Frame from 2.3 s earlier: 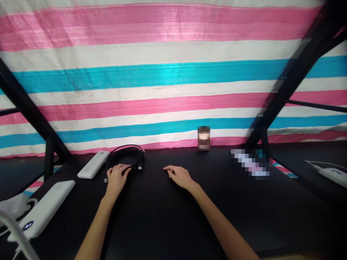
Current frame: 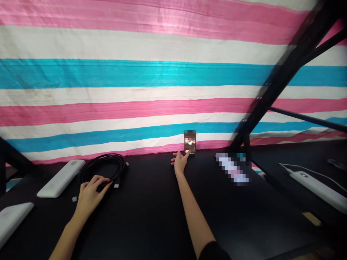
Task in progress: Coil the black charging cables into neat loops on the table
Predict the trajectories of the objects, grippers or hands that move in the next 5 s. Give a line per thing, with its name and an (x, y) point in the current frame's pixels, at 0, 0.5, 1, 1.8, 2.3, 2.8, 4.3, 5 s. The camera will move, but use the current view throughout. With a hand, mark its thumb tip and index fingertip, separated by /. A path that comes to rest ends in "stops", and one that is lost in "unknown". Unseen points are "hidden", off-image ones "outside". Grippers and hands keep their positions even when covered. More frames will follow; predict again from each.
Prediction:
left hand: (111, 183)/(109, 181) (111, 183)/(109, 181) (110, 183)/(109, 180) (111, 183)/(110, 180) (111, 182)/(108, 181) (101, 174)/(104, 176) (126, 178)/(120, 179) (126, 194)/(119, 192)
right hand: (179, 152)/(190, 150) (176, 152)/(175, 148) (169, 156)/(165, 156) (178, 151)/(183, 147) (169, 154)/(165, 155) (166, 157)/(163, 158) (156, 175)/(160, 164) (158, 176)/(159, 166)

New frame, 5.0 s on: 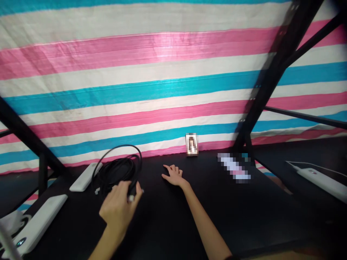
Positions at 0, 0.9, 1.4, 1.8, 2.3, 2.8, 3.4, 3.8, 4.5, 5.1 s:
black coiled cable: (118, 168) (144, 212) (146, 216) (146, 216) (146, 216) (152, 218) (157, 244) (149, 224) (158, 228) (154, 223)
left hand: (135, 183)/(130, 183) (127, 205)/(130, 204) (136, 220)/(132, 206) (126, 222)/(125, 211) (119, 219)/(119, 212) (135, 212)/(131, 202) (132, 227)/(136, 219) (113, 207)/(121, 200) (84, 223)/(90, 219) (83, 210)/(87, 205)
right hand: (163, 175)/(164, 166) (168, 185)/(165, 178) (177, 216)/(170, 205) (177, 218)/(171, 212) (175, 224)/(170, 220) (170, 227)/(166, 214) (177, 223)/(175, 233) (181, 218)/(172, 220) (216, 215)/(208, 216) (214, 216)/(201, 211)

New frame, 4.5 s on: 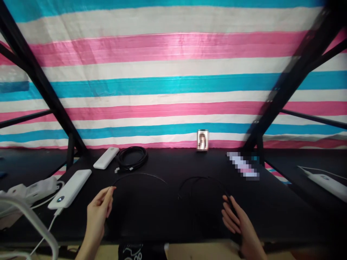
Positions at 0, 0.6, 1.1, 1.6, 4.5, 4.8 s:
black coiled cable: (173, 202) (171, 197) (175, 185) (177, 183) (173, 182) (169, 189)
left hand: (115, 188)/(116, 188) (116, 177)/(115, 176) (137, 174)/(135, 175) (125, 166)/(120, 168) (121, 179)/(118, 180) (138, 177)/(136, 176)
right hand: (228, 196)/(219, 198) (227, 196)/(213, 194) (217, 187)/(204, 186) (226, 188)/(215, 187) (235, 182)/(219, 179) (190, 183)/(188, 172)

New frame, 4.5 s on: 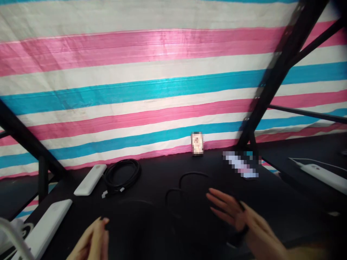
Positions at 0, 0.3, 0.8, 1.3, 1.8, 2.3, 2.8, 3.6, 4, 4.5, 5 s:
black coiled cable: (171, 211) (167, 222) (184, 236) (189, 253) (191, 223) (172, 227) (162, 181) (159, 169) stops
black coiled cable: (122, 175) (122, 175) (122, 175) (122, 175) (122, 175) (122, 175) (122, 175) (122, 175) (123, 173) (113, 164) (111, 187)
left hand: (103, 220)/(101, 218) (125, 216)/(123, 210) (165, 236)/(162, 224) (160, 232)/(156, 241) (163, 213)/(153, 197) (152, 206)/(155, 217) (151, 176)/(145, 175) (132, 180)/(131, 175) (128, 182)/(129, 180) (118, 167)/(119, 171) (133, 198)/(133, 200)
right hand: (245, 204)/(225, 200) (193, 214)/(187, 194) (212, 244)/(206, 236) (208, 248)/(197, 211) (210, 249)/(203, 250) (183, 197)/(185, 185) (173, 183)/(174, 180) (177, 171)/(175, 167) (177, 171)/(175, 169) (175, 171)/(173, 168) (172, 170)/(170, 167)

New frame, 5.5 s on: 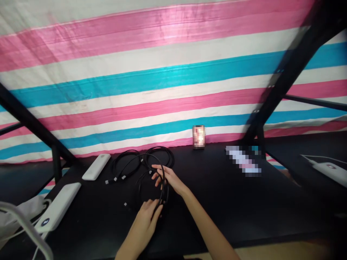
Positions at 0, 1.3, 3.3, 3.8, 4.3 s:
black coiled cable: (152, 184) (161, 199) (160, 223) (166, 220) (173, 218)
left hand: (161, 208)/(164, 203) (143, 188)/(143, 186) unknown
right hand: (157, 170)/(152, 166) (155, 184)/(151, 185) (179, 237)/(173, 195) unknown

